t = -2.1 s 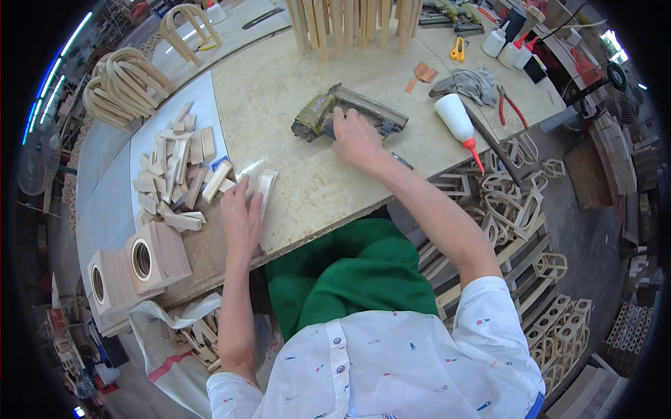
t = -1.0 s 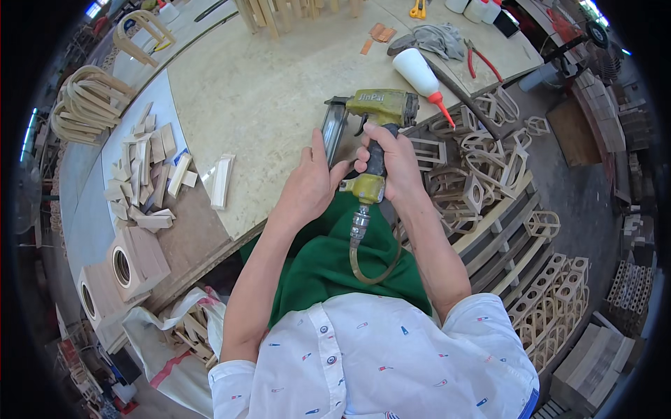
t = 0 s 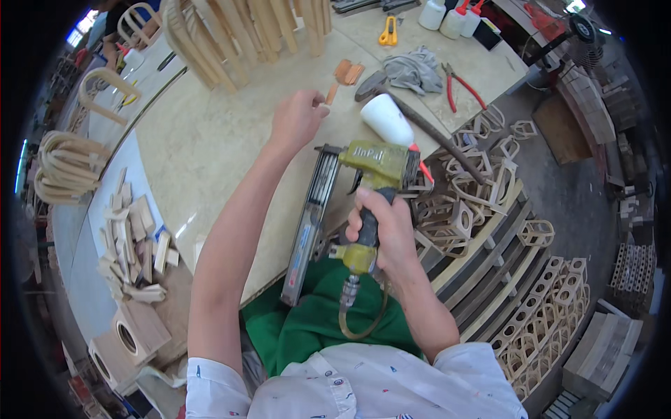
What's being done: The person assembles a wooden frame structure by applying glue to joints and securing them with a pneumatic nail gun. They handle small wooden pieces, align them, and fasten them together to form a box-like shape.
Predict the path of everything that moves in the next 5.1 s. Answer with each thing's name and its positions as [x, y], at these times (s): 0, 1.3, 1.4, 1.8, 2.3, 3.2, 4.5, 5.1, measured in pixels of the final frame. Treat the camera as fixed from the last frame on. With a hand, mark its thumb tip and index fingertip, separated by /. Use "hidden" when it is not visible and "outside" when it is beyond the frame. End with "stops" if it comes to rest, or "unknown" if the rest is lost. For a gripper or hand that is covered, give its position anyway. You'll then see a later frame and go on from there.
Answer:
green pneumatic nail gun: [362, 191] [364, 193] [358, 197] [331, 213] [329, 220] [332, 220] [338, 217] [337, 223]
copper-colored strip of nails: [331, 94] [308, 131] [295, 145] [284, 198] [280, 206] [289, 202] [293, 214] [294, 213]
left hand: [323, 109]/[318, 100] [297, 139]/[299, 127] [286, 155]/[287, 143] [278, 205]/[279, 187] [274, 216]/[274, 195] [292, 217]/[285, 190] [288, 223]/[293, 201] [297, 226]/[293, 202]
right hand: [362, 192]/[363, 203] [366, 193]/[366, 202] [360, 196]/[362, 205] [330, 212]/[334, 219] [328, 219]/[334, 223] [331, 220]/[336, 224] [345, 219]/[340, 218] [343, 229]/[344, 230]

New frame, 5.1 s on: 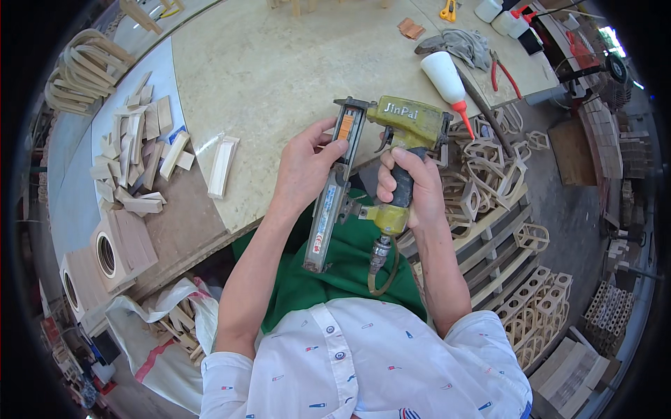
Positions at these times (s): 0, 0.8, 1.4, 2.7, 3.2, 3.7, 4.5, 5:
green pneumatic nail gun: [388, 147] [388, 141] [381, 149] [363, 157] [365, 156] [361, 159] [362, 159] [363, 152]
copper-colored strip of nails: [345, 128] [349, 125] [337, 131] [318, 139] [317, 145] [314, 145] [316, 141] [318, 130]
left hand: [343, 144]/[340, 123] [311, 250]/[310, 232] [309, 239]/[309, 222] [318, 165]/[315, 148] [311, 140]/[310, 139] [314, 142]/[319, 144] [316, 148]/[322, 137] [316, 139]/[319, 151]
right hand: [398, 150]/[396, 153] [405, 136]/[399, 141] [393, 146]/[388, 149] [371, 157]/[371, 161] [373, 157]/[360, 152] [373, 162]/[363, 159] [371, 162]/[354, 150] [372, 157]/[366, 156]

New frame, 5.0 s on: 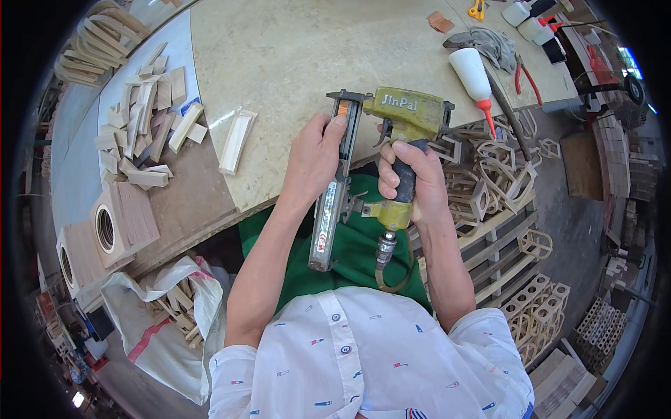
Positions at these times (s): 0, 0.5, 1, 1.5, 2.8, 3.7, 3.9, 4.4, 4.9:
green pneumatic nail gun: [388, 138] [385, 139] [408, 122] [394, 126] [393, 133] [391, 128] [395, 126] [405, 127] [408, 126]
copper-colored strip of nails: [343, 111] [339, 115] [360, 100] [350, 98] [348, 101] hidden hidden hidden hidden
left hand: [340, 120]/[341, 133] [341, 119]/[342, 142] [356, 139]/[347, 121] [363, 137]/[345, 109] [346, 102]/[354, 120] [344, 110]/[338, 104] [349, 110]/[350, 94] [355, 107]/[360, 86] [357, 110]/[363, 89]
right hand: [399, 144]/[392, 142] [394, 143]/[393, 148] [418, 124]/[415, 139] [406, 129]/[402, 138] [403, 137]/[399, 146] [401, 133]/[398, 141] [404, 129]/[401, 137] [414, 129]/[411, 137] [417, 127]/[412, 136]

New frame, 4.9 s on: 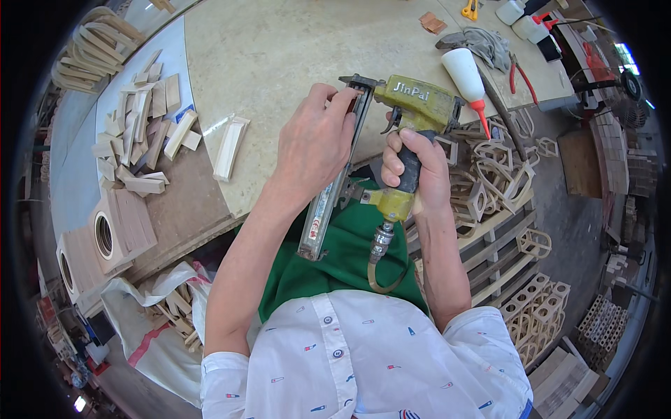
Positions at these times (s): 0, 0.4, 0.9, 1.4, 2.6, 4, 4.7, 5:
green pneumatic nail gun: [397, 129] [395, 128] [394, 129] [391, 131] [390, 134] [383, 139] [382, 140] [386, 136]
copper-colored strip of nails: hidden [348, 105] [349, 99] [352, 97] hidden [338, 125] [340, 119] [342, 114]
left hand: [346, 114]/[351, 93] [344, 116]/[349, 97] [352, 127]/[364, 98] [353, 131]/[356, 98] [350, 126]/[347, 95] [336, 141]/[342, 131] [338, 133]/[341, 140] [338, 131]/[340, 133]

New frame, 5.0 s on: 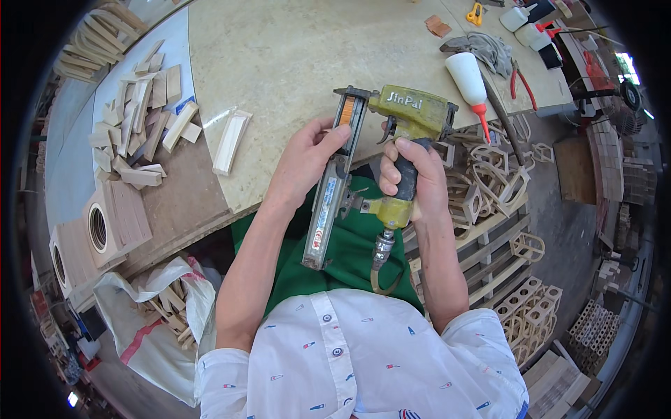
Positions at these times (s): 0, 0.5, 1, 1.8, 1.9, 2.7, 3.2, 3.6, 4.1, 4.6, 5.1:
green pneumatic nail gun: [391, 136] [394, 130] [395, 129] [378, 123] [387, 101] [394, 78] stops
stack of pale wooden slats: [232, 142] [232, 142] [232, 142] [232, 142] [235, 136] [253, 137] [291, 155] [283, 143] [261, 158] [257, 154] [264, 155]
pale wooden slat: [180, 126] [180, 126] [180, 126] [180, 126] [180, 126] [180, 126] [180, 126] [180, 126] [188, 122] [245, 114] [252, 115]
left hand: [343, 129]/[344, 131] [314, 225]/[309, 227] [326, 223]/[313, 223] [295, 174]/[282, 153] [248, 163]/[230, 140] [252, 157]/[237, 137] [293, 184]/[280, 158] [281, 169]/[266, 149] [186, 130]/[179, 120] [238, 149]/[238, 129] [239, 158]/[242, 136]

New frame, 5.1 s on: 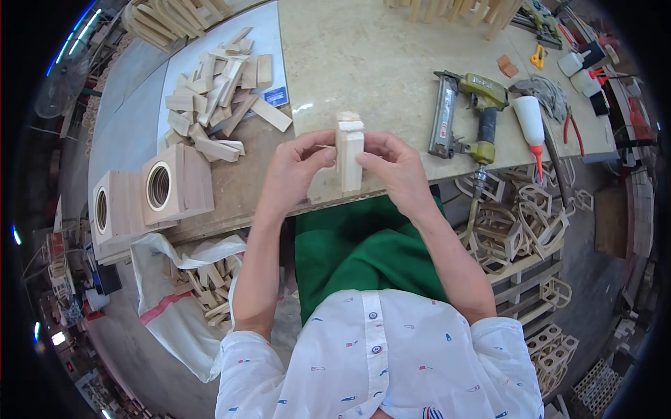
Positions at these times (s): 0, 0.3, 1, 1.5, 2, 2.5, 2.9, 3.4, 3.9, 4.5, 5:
stack of pale wooden slats: [351, 156] [351, 160] [353, 166] [345, 168] [352, 164] [331, 134] [332, 136] [339, 147] [405, 169] [400, 166] [395, 167]
pale wooden slat: [347, 117] [347, 122] [349, 125] [333, 127] [344, 121] hidden hidden hidden [407, 126] [400, 123] [395, 122]
pale wooden slat: [272, 114] [277, 119] [276, 102] [319, 134] [344, 113] hidden hidden hidden [418, 120] [409, 115] [402, 114]
white glue bottle with red nozzle: [529, 123] [529, 123] [529, 123] [529, 123] [529, 123] [529, 123] [532, 119] [570, 106] [533, 79] [520, 80] [524, 88]
left hand: [327, 153]/[331, 134] [263, 117]/[275, 104] [270, 109]/[280, 86] [323, 151]/[334, 126] [336, 157]/[336, 133] [324, 155]/[324, 121] [319, 156]/[320, 125] [341, 154]/[334, 127] [410, 179]/[395, 144] [407, 176]/[391, 140] [401, 175]/[387, 141]
right hand: [360, 156]/[356, 139] [359, 160]/[355, 141] [363, 166]/[358, 142] [358, 170]/[347, 144] [359, 163]/[353, 143] [398, 162]/[392, 148] [539, 121]/[551, 116] [572, 105]/[562, 91] [537, 81]/[522, 52] [519, 73]/[512, 59] [522, 83]/[516, 69]

